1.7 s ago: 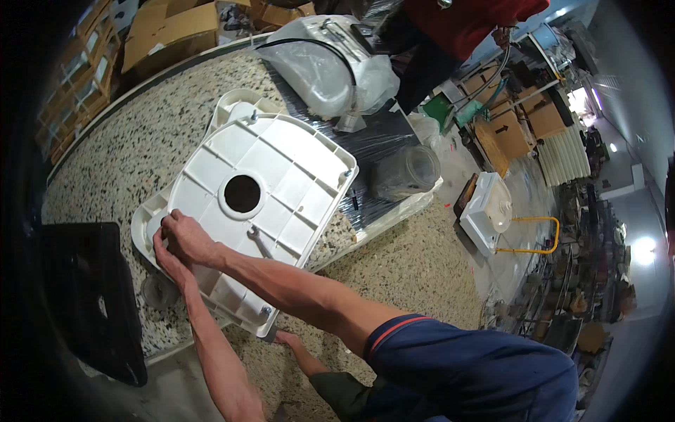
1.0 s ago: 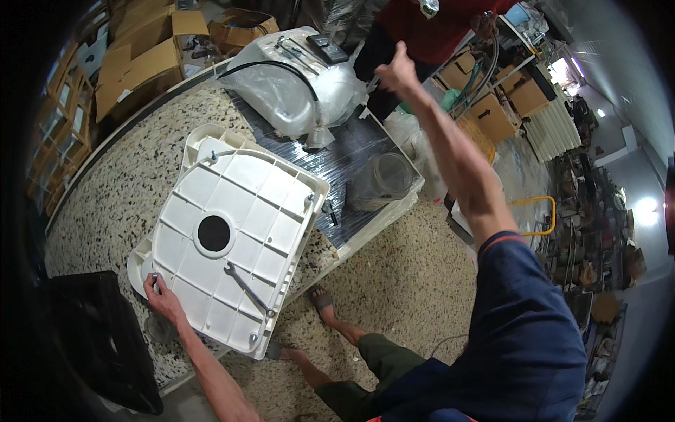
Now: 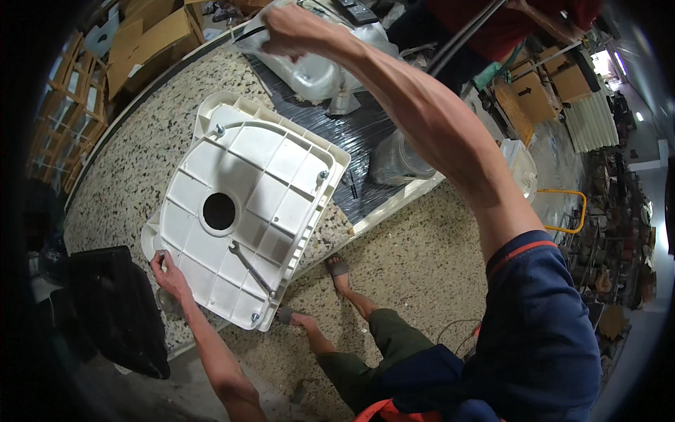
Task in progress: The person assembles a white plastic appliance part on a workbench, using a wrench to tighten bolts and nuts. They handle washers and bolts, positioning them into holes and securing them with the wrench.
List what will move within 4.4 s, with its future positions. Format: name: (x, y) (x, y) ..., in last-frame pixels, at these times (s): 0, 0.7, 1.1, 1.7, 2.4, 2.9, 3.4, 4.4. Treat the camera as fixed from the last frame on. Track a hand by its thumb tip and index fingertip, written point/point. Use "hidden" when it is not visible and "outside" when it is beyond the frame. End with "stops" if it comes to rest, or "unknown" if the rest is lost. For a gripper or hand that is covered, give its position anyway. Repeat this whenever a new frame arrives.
left hand: (165, 253)/(162, 252) (158, 258)/(155, 257) (150, 262)/(147, 262) (154, 262)/(152, 262) (157, 261)/(155, 261) (161, 260)/(158, 259) (169, 253)/(164, 250) (184, 241)/(170, 239)
right hand: (280, 48)/(288, 38) (404, 159)/(405, 159) (397, 159)/(391, 154) (389, 159)/(390, 157) (401, 165)/(404, 165) (404, 161)/(408, 162) (370, 170)/(375, 168) (172, 253)/(169, 248)

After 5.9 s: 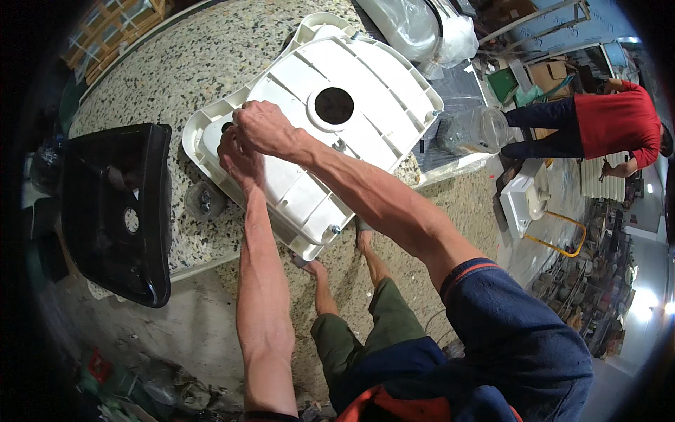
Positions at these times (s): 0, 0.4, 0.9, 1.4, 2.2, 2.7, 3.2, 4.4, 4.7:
small steel bolt: hidden hidden hidden hidden hidden (245, 124) (244, 126) (240, 132) (234, 132)
left hand: (251, 132)/(239, 126) (245, 131)/(236, 126) (247, 129)/(236, 125) (245, 132)/(239, 129) (235, 134)/(236, 125) (236, 128)/(239, 126) (239, 130)/(244, 128) (238, 142)/(222, 129) (235, 145)/(218, 131)
right hand: (243, 133)/(246, 128) (237, 133)/(240, 126) (240, 132)/(242, 126) (239, 132)/(242, 125) (243, 126)/(249, 119) (249, 131)/(254, 124) (253, 115)/(253, 96) (248, 111)/(248, 104) (248, 113)/(247, 106)

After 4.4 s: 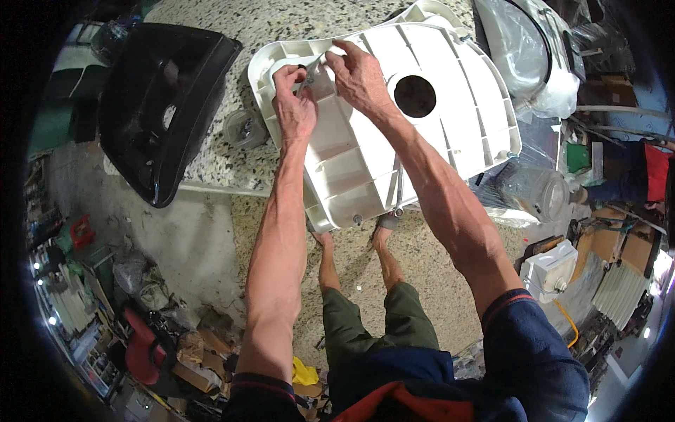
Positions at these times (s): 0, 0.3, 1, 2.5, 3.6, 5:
steel combination wrench: (400, 185) (400, 185) (400, 185) (394, 157) (341, 73) (343, 84)
left hand: (304, 87)/(292, 67) (299, 88)/(287, 67) (300, 90)/(286, 68) (310, 82)/(305, 74) stops
right hand: (325, 61)/(329, 55) (324, 62)/(327, 56) (314, 65)/(317, 70) (393, 179)/(398, 179) (362, 71)/(356, 67) (357, 93)/(349, 90)

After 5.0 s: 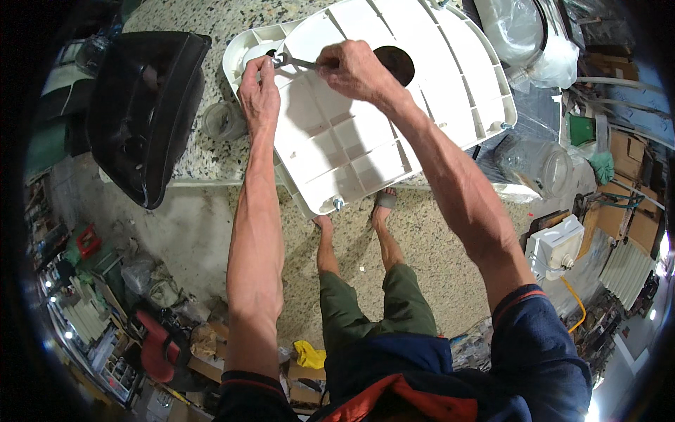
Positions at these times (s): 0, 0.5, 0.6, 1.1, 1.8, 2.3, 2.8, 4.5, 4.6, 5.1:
steel combination wrench: (306, 64) (300, 68) (293, 85) (320, 64) (309, 53) (295, 36) (296, 76) hidden hidden hidden
left hand: (268, 60)/(271, 62) (269, 59)/(270, 59) (269, 59)/(270, 59) (282, 65)/(274, 60) (280, 65)/(275, 60) (277, 61)/(273, 60) (277, 61)/(273, 61) (264, 262)/(265, 268) (256, 265)/(258, 268) (258, 180)/(252, 165)
right hand: (327, 72)/(320, 69) (316, 75)/(318, 73) (295, 90)/(301, 89) (343, 74)/(338, 73) (331, 49)/(330, 48) (311, 21)/(316, 18) (313, 96)/(314, 90) (223, 139)/(226, 119) (239, 148)/(238, 124) (466, 188)/(466, 186)

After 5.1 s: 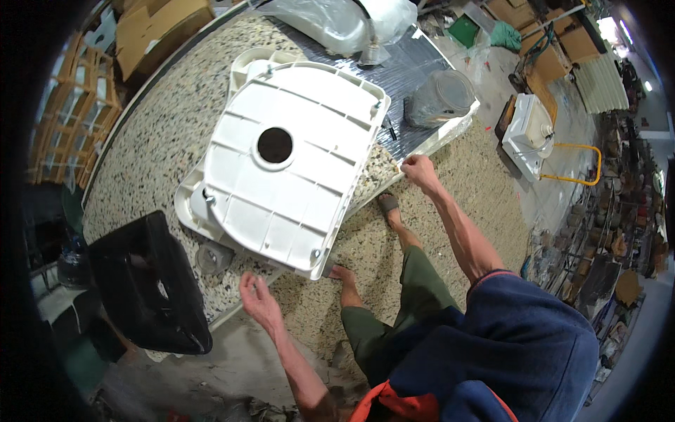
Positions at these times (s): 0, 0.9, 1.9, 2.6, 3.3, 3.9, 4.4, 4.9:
chrome faucet valve with lever: (390, 129) (392, 120) (442, 236) (407, 246) (432, 293) (435, 280) (432, 290) (443, 286)
small clear plastic bag: (389, 130) (391, 117) (430, 239) (397, 250) (437, 265) (440, 262) (421, 283) (437, 282)
left hand: (262, 278)/(251, 272) (301, 241)/(260, 224) (416, 245)/(379, 208) (395, 254)/(348, 238) (375, 283)/(388, 255) (395, 274)/(383, 257) (401, 266)/(400, 256) (417, 268)/(420, 277)
right hand: (403, 166)/(403, 164) (391, 134)/(393, 139) (446, 231)/(439, 191) (421, 261)/(398, 219) (457, 243)/(437, 213) (460, 226)/(461, 223) (438, 290)/(434, 285) (440, 285)/(440, 277)

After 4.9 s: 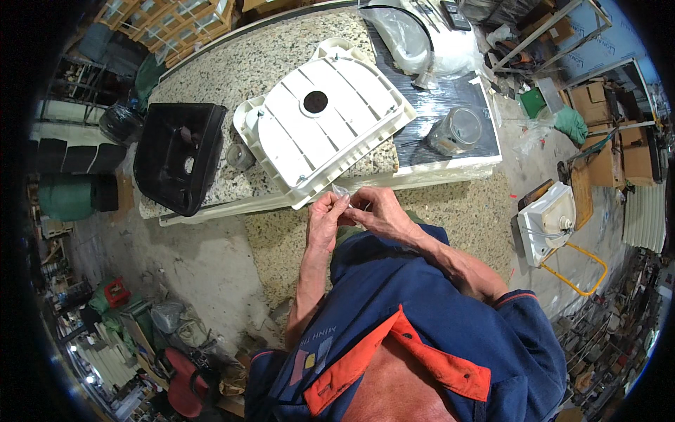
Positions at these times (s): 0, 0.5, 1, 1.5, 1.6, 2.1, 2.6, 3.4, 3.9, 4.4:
chrome faucet valve with lever: (345, 202) (364, 208) (368, 197) (357, 189) (359, 189) (389, 162) (351, 176) (374, 192) (377, 196) (370, 200)
small clear plastic bag: (342, 195) (364, 208) (364, 193) (364, 188) (363, 191) (330, 225) hidden hidden hidden hidden
left hand: (344, 197)/(344, 206) (356, 214)/(351, 223) (365, 206)/(359, 214) (331, 192)/(338, 195) (326, 192)/(331, 196) (311, 228)/(301, 217) (344, 180)/(336, 152) (375, 201)/(370, 162) (378, 210)/(376, 179) (371, 205)/(367, 178)
right hand: (349, 211)/(355, 211) (377, 190)/(379, 198) (367, 211)/(363, 194) (378, 192)/(375, 179) (383, 193)/(381, 178) (411, 168)/(406, 157) (375, 187)/(377, 164) (390, 192)/(383, 176) (387, 190)/(385, 177) (383, 196)/(379, 180)

